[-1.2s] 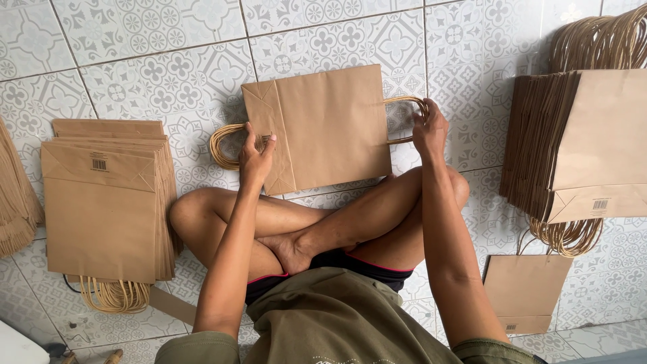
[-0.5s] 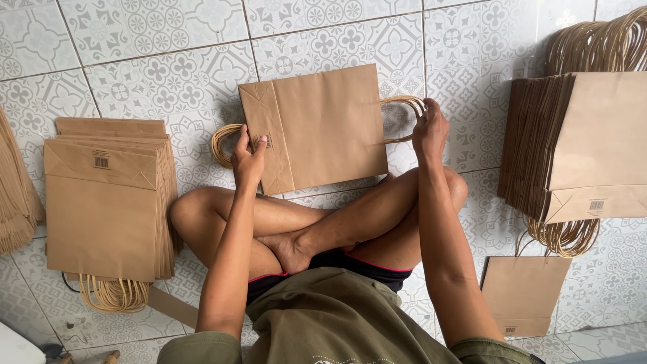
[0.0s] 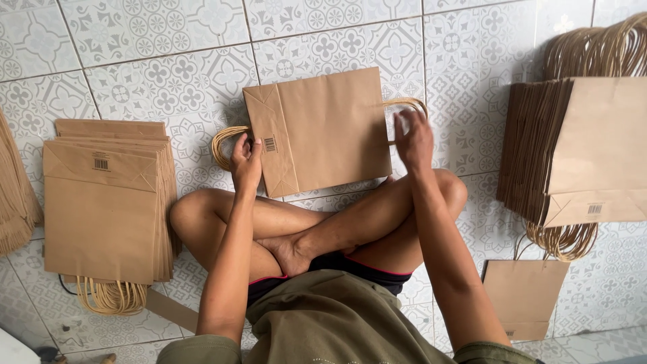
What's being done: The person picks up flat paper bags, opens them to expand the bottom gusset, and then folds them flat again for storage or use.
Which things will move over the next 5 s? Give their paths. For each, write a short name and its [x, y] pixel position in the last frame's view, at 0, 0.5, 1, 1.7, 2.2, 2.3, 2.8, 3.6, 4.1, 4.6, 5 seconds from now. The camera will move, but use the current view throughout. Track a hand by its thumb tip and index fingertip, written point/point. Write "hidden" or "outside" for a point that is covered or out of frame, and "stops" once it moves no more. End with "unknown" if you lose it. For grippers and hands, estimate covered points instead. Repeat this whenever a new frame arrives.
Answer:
brown paper bag with handles: [317, 131] [317, 131] [334, 144] stops
brown paper bag with handles: [100, 211] [100, 211] [100, 211] [100, 211] [149, 225] [151, 226] [145, 219] [298, 177] [315, 203] [328, 200] [326, 231]
left hand: [259, 137]/[245, 131] [273, 129]/[254, 133] [271, 136]/[253, 134] [124, 297]/[121, 285] [156, 325]/[152, 316] [159, 325]/[153, 316] [151, 316]/[143, 311] [250, 333]/[243, 301] outside/[206, 323] [216, 348]/[218, 318] outside
right hand: [396, 114]/[402, 110] [363, 119]/[380, 116] [364, 122]/[379, 117] [229, 154]/[238, 150] [143, 225]/[140, 209] [143, 227]/[144, 205] [149, 244]/[151, 226] [366, 299]/[381, 283] [423, 332]/[445, 262] [436, 317]/[451, 274] [469, 362]/[467, 303]

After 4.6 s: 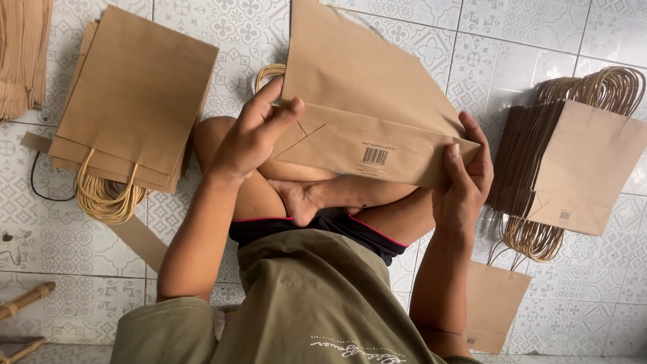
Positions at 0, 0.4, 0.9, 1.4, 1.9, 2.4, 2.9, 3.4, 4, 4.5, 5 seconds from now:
brown paper bag with handles: [364, 101] [361, 118] [351, 129] [343, 128] [348, 99] [345, 120] [358, 131] [357, 119] [355, 113] [367, 125] [369, 115]
left hand: [294, 110]/[304, 86] [288, 130]/[298, 117] [267, 149]/[277, 117] [292, 176]/[275, 111] [311, 161]/[275, 101] [298, 161]/[270, 97] [308, 183]/[269, 93] [289, 141]/[264, 77] [292, 147]/[279, 94] [282, 138]/[287, 119] [313, 135]/[274, 85]
right hand: [455, 147]/[468, 118] [483, 163]/[481, 130] [489, 187]/[485, 150] [443, 192]/[475, 155] [398, 192]/[415, 160] [462, 174]/[442, 171] [463, 184]/[442, 175] [448, 190]/[440, 180] [423, 191]/[430, 162] [424, 178]/[433, 156] [435, 166]/[443, 194]

